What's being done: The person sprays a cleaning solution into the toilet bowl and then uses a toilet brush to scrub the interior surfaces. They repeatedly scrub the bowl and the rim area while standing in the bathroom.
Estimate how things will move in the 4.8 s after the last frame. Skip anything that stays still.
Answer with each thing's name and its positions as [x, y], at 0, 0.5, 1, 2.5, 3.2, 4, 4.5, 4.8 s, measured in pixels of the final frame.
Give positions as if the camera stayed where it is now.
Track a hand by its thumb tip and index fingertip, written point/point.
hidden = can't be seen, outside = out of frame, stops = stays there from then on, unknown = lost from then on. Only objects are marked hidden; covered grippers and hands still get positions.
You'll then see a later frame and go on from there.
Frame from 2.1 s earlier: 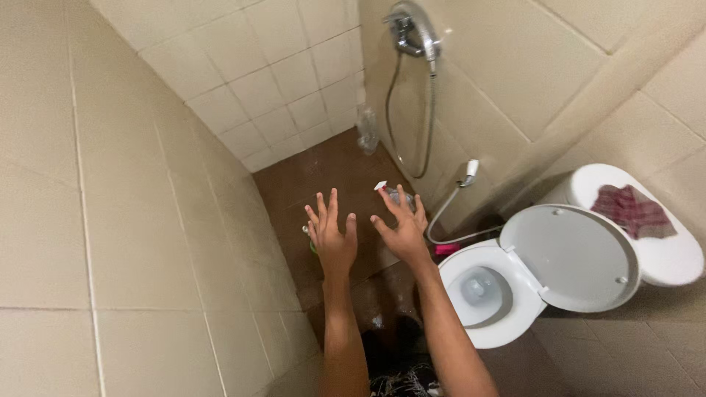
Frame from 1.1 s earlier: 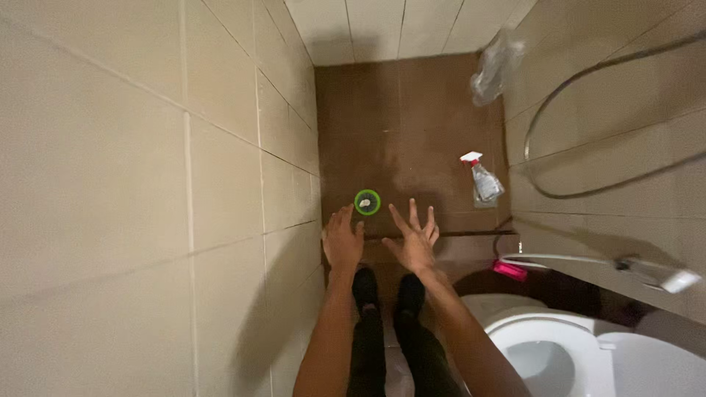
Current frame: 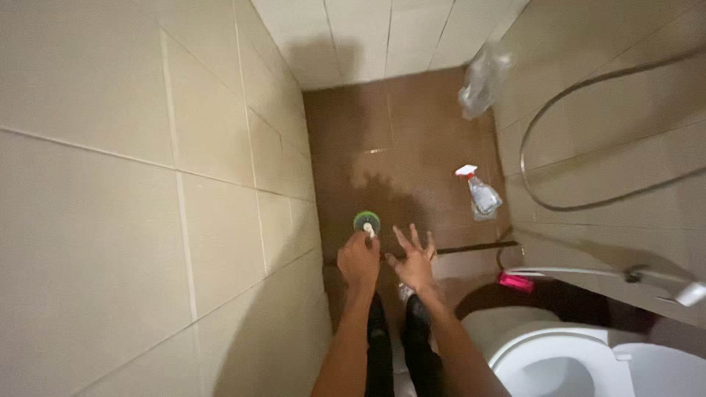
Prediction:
green and white toilet brush: [368, 228] [488, 282] outside outside outside outside [690, 374] outside
white toilet seat: [557, 367] [557, 367] [557, 367] [557, 367] [557, 367] [557, 367] outside outside
left hand: [373, 240]/[366, 236] [501, 248]/[485, 244] outside outside outside [643, 380]/[655, 391] [664, 346]/[673, 371] outside
right hand: [386, 260]/[394, 229] [474, 273]/[489, 236] [630, 298]/[641, 289] outside outside [494, 383]/outside outside outside

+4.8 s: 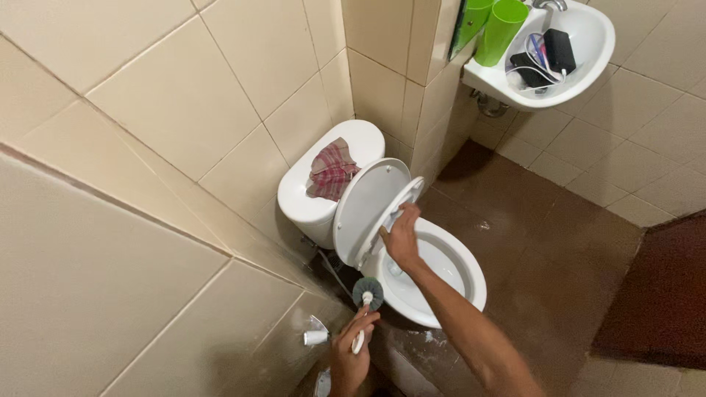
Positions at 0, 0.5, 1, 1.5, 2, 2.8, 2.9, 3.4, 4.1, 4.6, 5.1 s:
green and white toilet brush: [364, 309] [357, 290] [358, 276] [401, 285] [457, 330] outside outside outside [399, 374] [400, 373] [415, 373]
clear spray bottle with red and white nozzle: [322, 384] [322, 384] [322, 384] [322, 384] [322, 384] [322, 384] [322, 384] [322, 384] outside [326, 394] outside
white toilet seat: [389, 223] [374, 213] stops
left hand: [370, 327]/[375, 315] [359, 312]/[368, 300] [360, 300]/[368, 286] [403, 318]/[416, 302] [463, 370]/[481, 350] outside outside outside outside outside outside
right hand: [378, 227]/[399, 203] [366, 248]/[360, 217] [396, 261]/[390, 236] [428, 286]/[416, 301] [461, 347]/[449, 338] outside outside outside [414, 391]/[415, 383] [412, 392]/[421, 377] outside

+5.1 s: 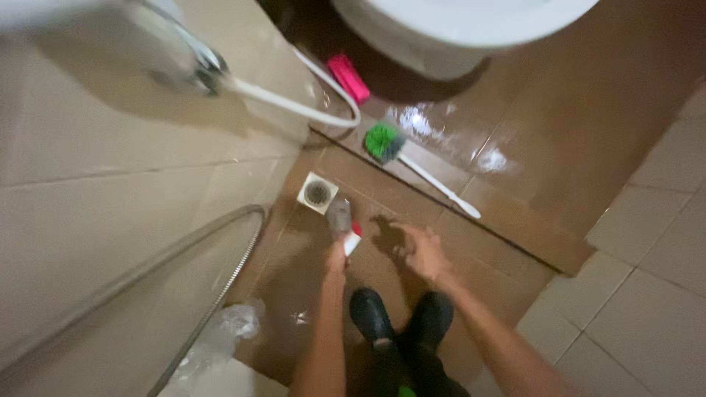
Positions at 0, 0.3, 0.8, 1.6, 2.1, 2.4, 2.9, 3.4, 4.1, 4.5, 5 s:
clear spray bottle with red and white nozzle: [344, 226] [401, 246] [540, 220] [524, 67] [503, 62] [484, 58] [470, 65] [465, 84] [495, 76] [506, 64] [505, 33]
left hand: [342, 233]/[350, 245] [384, 243]/[405, 274] [640, 248]/[574, 115] outside outside outside outside outside outside outside outside
right hand: [404, 258]/[395, 228] [419, 285]/[420, 214] [494, 251]/[480, 199] [510, 115]/[607, 28] [592, 15]/outside [569, 11]/outside [558, 2]/outside [570, 35]/outside [570, 39]/outside [570, 35]/outside [560, 18]/outside

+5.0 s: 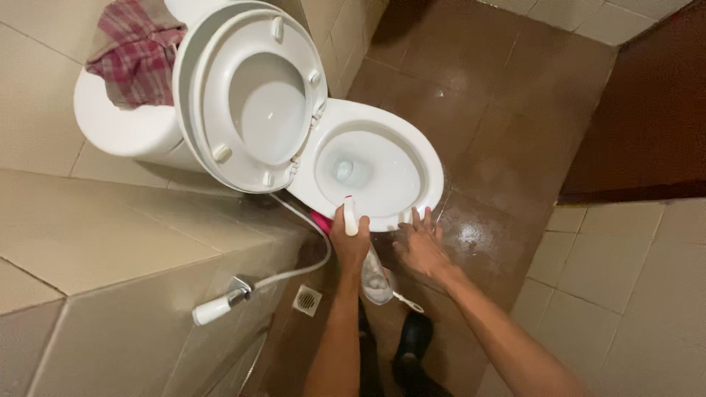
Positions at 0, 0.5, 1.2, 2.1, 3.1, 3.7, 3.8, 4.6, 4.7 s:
clear spray bottle with red and white nozzle: [370, 260] [356, 252] [346, 242] [390, 277] [388, 298] [395, 304] [393, 296] [378, 295] [377, 296]
left hand: [363, 217]/[348, 197] [361, 209]/[351, 190] [355, 201]/[350, 193] [389, 228]/[367, 205] [395, 251]/[369, 218] [395, 249]/[378, 230] [391, 251]/[386, 238] [386, 253]/[378, 235] [385, 255]/[372, 226]
right hand: [396, 247]/[403, 222] [381, 239]/[391, 213] [383, 228]/[400, 205] [404, 218]/[382, 223] [402, 259]/[396, 244] [390, 247]/[381, 243] [383, 238]/[375, 237] [413, 253]/[423, 224] [412, 254]/[423, 224]

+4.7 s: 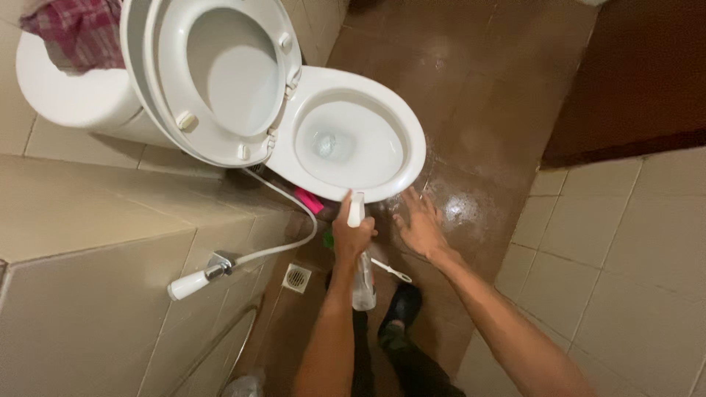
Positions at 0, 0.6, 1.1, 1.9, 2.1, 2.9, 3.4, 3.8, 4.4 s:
clear spray bottle with red and white nozzle: [362, 261] [378, 257] [373, 263] [345, 241] [344, 232] [331, 202] [355, 217] [370, 232] [366, 262]
left hand: [367, 220]/[354, 192] [389, 212]/[379, 191] [376, 215]/[370, 212] [347, 200]/[316, 170] [350, 191]/[320, 159] [341, 161]/[339, 162] [370, 184]/[356, 150] [385, 198]/[375, 173] [373, 218]/[370, 212]
right hand: [396, 219]/[406, 188] [402, 216]/[414, 181] [403, 228]/[410, 191] [366, 209]/[368, 171] [370, 201]/[372, 163] [368, 186]/[375, 149] [384, 194]/[393, 158] [400, 208]/[407, 173] [390, 221]/[393, 185]

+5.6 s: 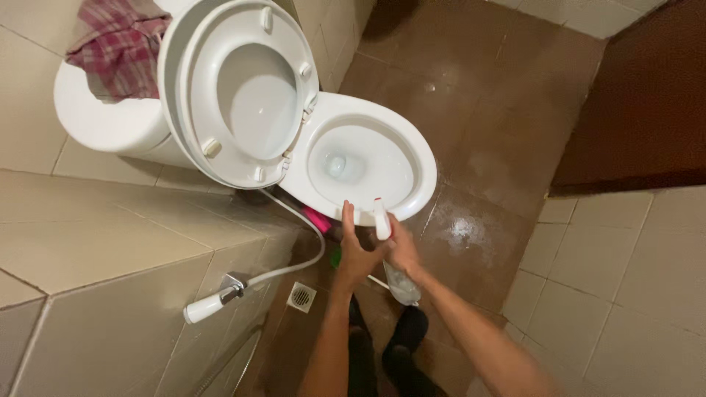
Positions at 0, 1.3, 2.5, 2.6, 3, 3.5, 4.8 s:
clear spray bottle with red and white nozzle: [396, 262] [413, 256] [415, 255] [418, 253] [419, 253] [395, 226] [399, 230]
left hand: [393, 245]/[344, 205] [345, 227]/[325, 211] [361, 229]/[338, 208] [362, 230]/[337, 211] [363, 230]/[337, 207] [358, 230]/[332, 201] [334, 205]/[312, 179]
right hand: [375, 235]/[377, 208] [390, 228]/[395, 200] [388, 227]/[393, 217] [391, 221]/[395, 215] [394, 223]/[401, 209] [376, 218]/[386, 185] [355, 198]/[373, 203]

